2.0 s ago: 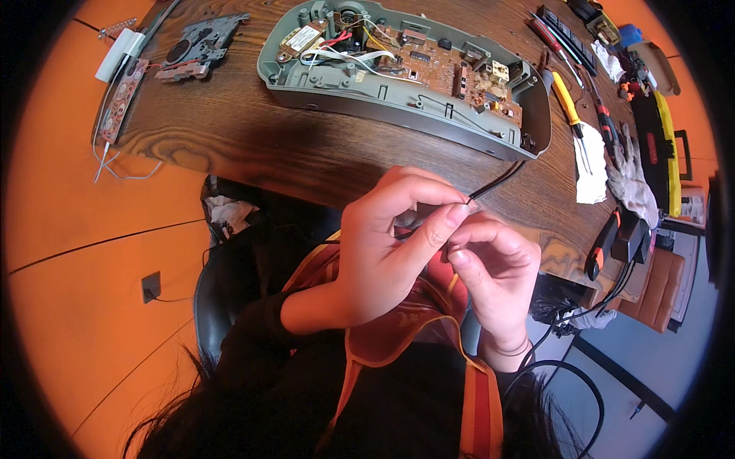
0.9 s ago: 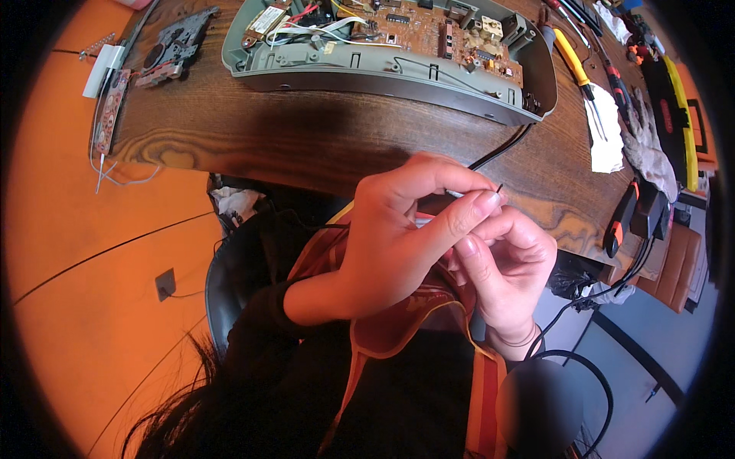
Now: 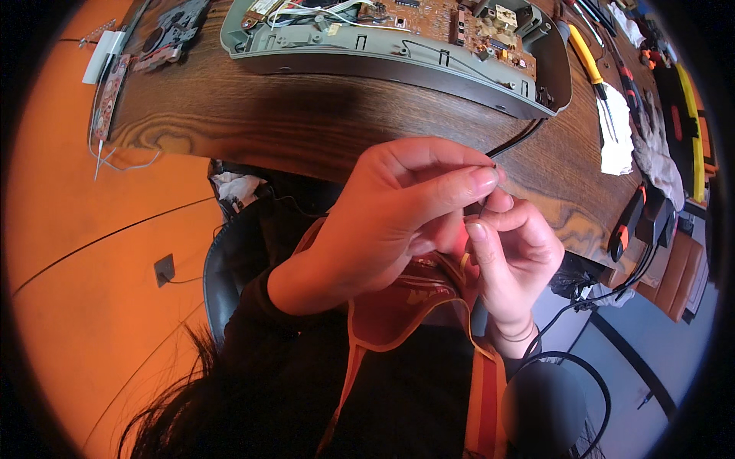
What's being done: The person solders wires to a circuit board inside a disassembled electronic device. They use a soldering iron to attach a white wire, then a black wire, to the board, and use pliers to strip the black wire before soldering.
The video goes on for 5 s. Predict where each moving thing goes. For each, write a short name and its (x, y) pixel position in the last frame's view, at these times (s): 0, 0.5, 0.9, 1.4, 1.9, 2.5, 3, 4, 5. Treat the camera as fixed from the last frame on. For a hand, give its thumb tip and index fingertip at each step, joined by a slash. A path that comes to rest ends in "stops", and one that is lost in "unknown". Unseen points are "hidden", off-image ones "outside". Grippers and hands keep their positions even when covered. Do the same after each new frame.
thin black wire: (482, 202) (491, 193) (490, 198) (484, 197) (500, 221) (490, 251) (480, 239) (453, 237) (439, 242)
left hand: (474, 175)/(493, 176) (472, 175)/(499, 184) (475, 179)/(500, 192) (468, 174)/(489, 180) (478, 214)/(490, 204) (488, 210)/(504, 205) (477, 191)/(498, 193) (470, 179)/(488, 180) (452, 184)/(461, 187)
right hand: (467, 225)/(477, 232) (474, 222)/(484, 230) (472, 222)/(482, 230) (469, 227)/(478, 215) (486, 227)/(490, 202) (514, 216)/(495, 204) (497, 199)/(488, 185) (483, 189)/(488, 172) (463, 198)/(471, 182)

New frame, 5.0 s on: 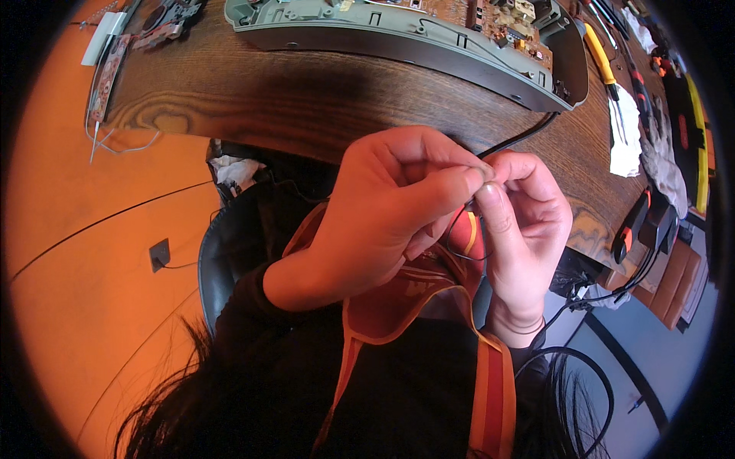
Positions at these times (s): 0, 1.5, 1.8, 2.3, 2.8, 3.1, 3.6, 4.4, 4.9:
thin black wire: (450, 233) (438, 222) (416, 187) (374, 202) (316, 172) (340, 180) (351, 140) (419, 152) (455, 156)
red and black needle-nose pliers: (637, 86) (637, 86) (637, 86) (637, 86) (637, 86) (627, 76) (627, 80) (706, 181) (537, 222)
left hand: (468, 172)/(476, 176) (451, 192)/(458, 184) (423, 153)/(424, 152) (314, 115)/(321, 137) (268, 89)/(278, 96) (342, 121)/(350, 123) (342, 125)/(356, 156) (404, 152)/(412, 162) (441, 158)/(449, 166)
right hand: (477, 187)/(486, 172) (456, 205)/(458, 192) (423, 211)/(436, 201) (437, 251)/(442, 228) (650, 123)/(652, 120) (621, 98)/(630, 102) (626, 97)/(630, 96) unknown

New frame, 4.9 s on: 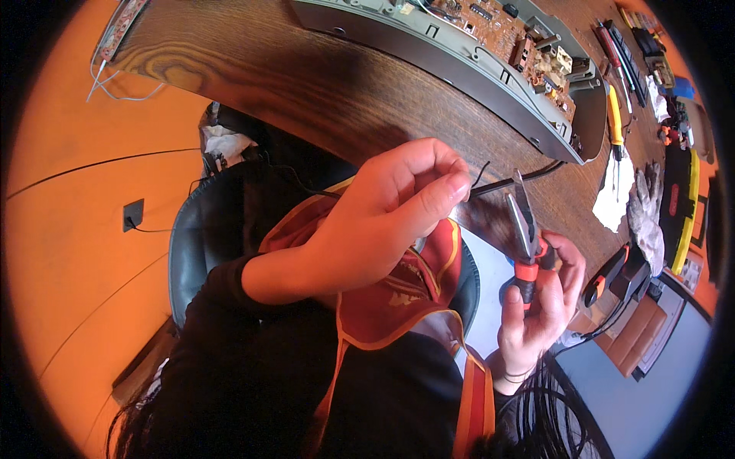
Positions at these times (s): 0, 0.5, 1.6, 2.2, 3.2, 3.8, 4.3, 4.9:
thin black wire: (474, 182) (478, 195) (469, 211) (476, 228) hidden hidden (341, 177) (344, 195)
red and black needle-nose pliers: (528, 257) (506, 256) (490, 261) (499, 276) (438, 280) (469, 308) (437, 320) (423, 332)
left hand: (462, 181)/(465, 190) (464, 195)/(461, 199) (455, 218)/(450, 217) (458, 254)/(432, 249) (382, 256)/(370, 281) (181, 166)/(206, 220) (327, 154)/(317, 208) (328, 171)/(319, 226)
right hand: (502, 287)/(523, 275) (486, 290)/(501, 271) (470, 285)/(493, 277) (455, 306)/(472, 274) (410, 338)/(406, 296) (454, 339)/(470, 315) (441, 363)/(420, 317) (427, 375)/(396, 331)

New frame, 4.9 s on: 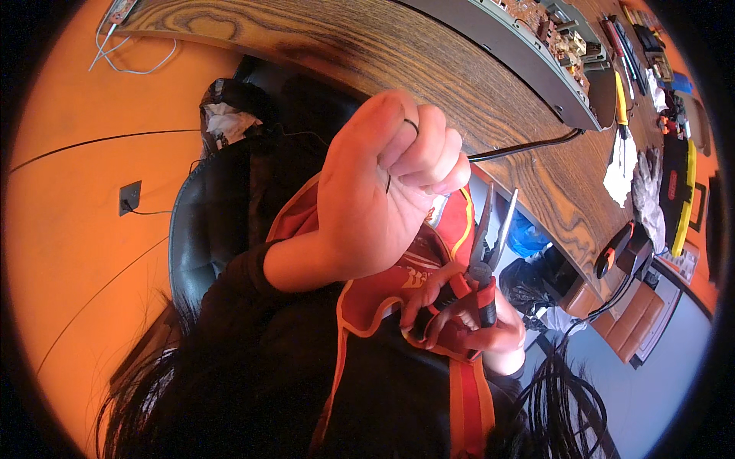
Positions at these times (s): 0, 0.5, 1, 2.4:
thin black wire: (410, 126) (421, 116) (420, 123) (544, 144)
red and black needle-nose pliers: (478, 281) (480, 290) (475, 294) (623, 174)
left hand: (396, 100)/(377, 161) (406, 89)/(380, 154) (401, 83)/(382, 159) (502, 144)/(521, 143)
right hand: (464, 342)/(429, 297) (466, 352)/(444, 305) (462, 352)/(438, 309) (610, 192)/(628, 179)

